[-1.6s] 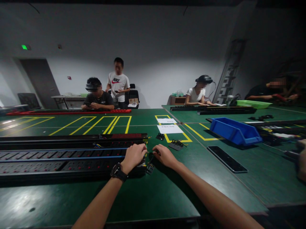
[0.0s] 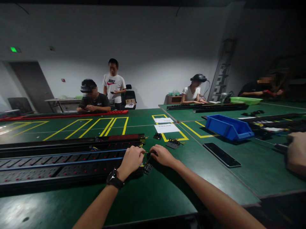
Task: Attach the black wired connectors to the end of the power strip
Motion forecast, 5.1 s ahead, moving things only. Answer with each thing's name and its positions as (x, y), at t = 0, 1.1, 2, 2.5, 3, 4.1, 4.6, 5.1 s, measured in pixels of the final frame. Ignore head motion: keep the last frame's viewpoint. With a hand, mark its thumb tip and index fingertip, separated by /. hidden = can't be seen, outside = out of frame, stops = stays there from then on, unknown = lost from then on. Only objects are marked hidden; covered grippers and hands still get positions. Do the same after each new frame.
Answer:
black connector with yellow wires: (174, 142) (171, 143) (154, 150) (153, 154) (153, 154) (152, 153) (150, 154) (148, 155)
right hand: (152, 155)/(151, 153) (175, 140)/(173, 141) (157, 145)/(157, 146) (157, 147)/(156, 148) (158, 149)/(155, 150) (156, 153)/(156, 155) (152, 156)/(151, 156) (151, 157)/(146, 157)

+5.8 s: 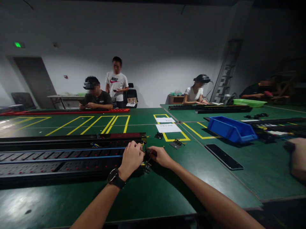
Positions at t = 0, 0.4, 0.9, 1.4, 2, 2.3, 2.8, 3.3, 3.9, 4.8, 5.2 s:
left hand: (139, 151)/(141, 151) (140, 151)/(140, 152) (140, 151)/(140, 153) (140, 151)/(140, 153) (140, 151)/(141, 153) (139, 152)/(141, 153) (140, 150)/(142, 151) (145, 152)/(147, 150) (144, 152)/(146, 151) (144, 152)/(145, 152) (146, 152)/(148, 150)
right hand: (153, 157)/(146, 151) (156, 148)/(155, 145) (160, 148)/(161, 148) (159, 150)/(157, 151) (156, 152)/(154, 153) (153, 157)/(153, 156) (157, 152)/(152, 150) (154, 150)/(152, 148) (153, 152)/(153, 154) (160, 158)/(155, 156) (151, 152)/(153, 148)

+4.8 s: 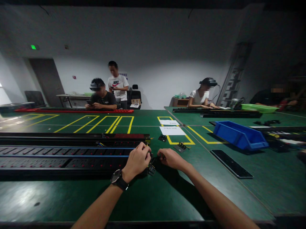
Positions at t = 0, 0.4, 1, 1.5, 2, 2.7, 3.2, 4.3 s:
left hand: (148, 153)/(150, 153) (150, 154)/(152, 152) (146, 148)/(145, 148) (143, 141)/(143, 142) (145, 143)/(144, 143) (149, 144)/(147, 143) stops
right hand: (164, 160)/(159, 158) (156, 153)/(157, 150) (158, 148)/(159, 147) (158, 150)/(159, 150) (158, 152)/(159, 152) (157, 153)/(158, 152) stops

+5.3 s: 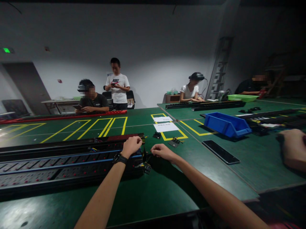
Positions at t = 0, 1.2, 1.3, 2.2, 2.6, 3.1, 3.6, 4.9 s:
black connector with yellow wires: (174, 142) (174, 142) (174, 142) (174, 142) (174, 142) (174, 142) (174, 142) (167, 142)
right hand: (152, 153)/(151, 153) (152, 154)/(151, 154) (152, 154)/(151, 154) (152, 154)/(151, 154) (152, 154)/(151, 154) (152, 154)/(151, 154) (155, 149)/(154, 150) (165, 142)/(166, 137)

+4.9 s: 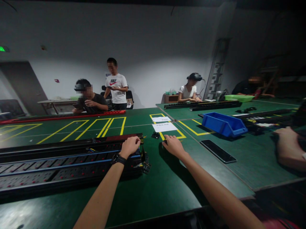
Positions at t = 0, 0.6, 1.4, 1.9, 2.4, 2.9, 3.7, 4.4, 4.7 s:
right hand: (164, 142)/(165, 137) (163, 142)/(164, 138) (164, 143)/(164, 139) (165, 144)/(165, 138) (165, 144)/(166, 136) (165, 144)/(165, 136) (163, 144)/(164, 137) (165, 144)/(164, 141) (164, 144)/(164, 144)

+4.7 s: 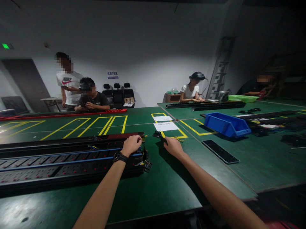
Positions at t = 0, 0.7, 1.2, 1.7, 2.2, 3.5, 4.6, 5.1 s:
black connector with yellow wires: (163, 140) (146, 142) (146, 142) (146, 143) (146, 144) (144, 143) (145, 146) (145, 147)
right hand: (166, 143)/(165, 143) (149, 145)/(145, 142) (146, 144)/(143, 140) (145, 145)/(142, 140) (149, 148)/(141, 141) (149, 147)/(143, 141) (150, 149)/(142, 141) (151, 151)/(142, 141)

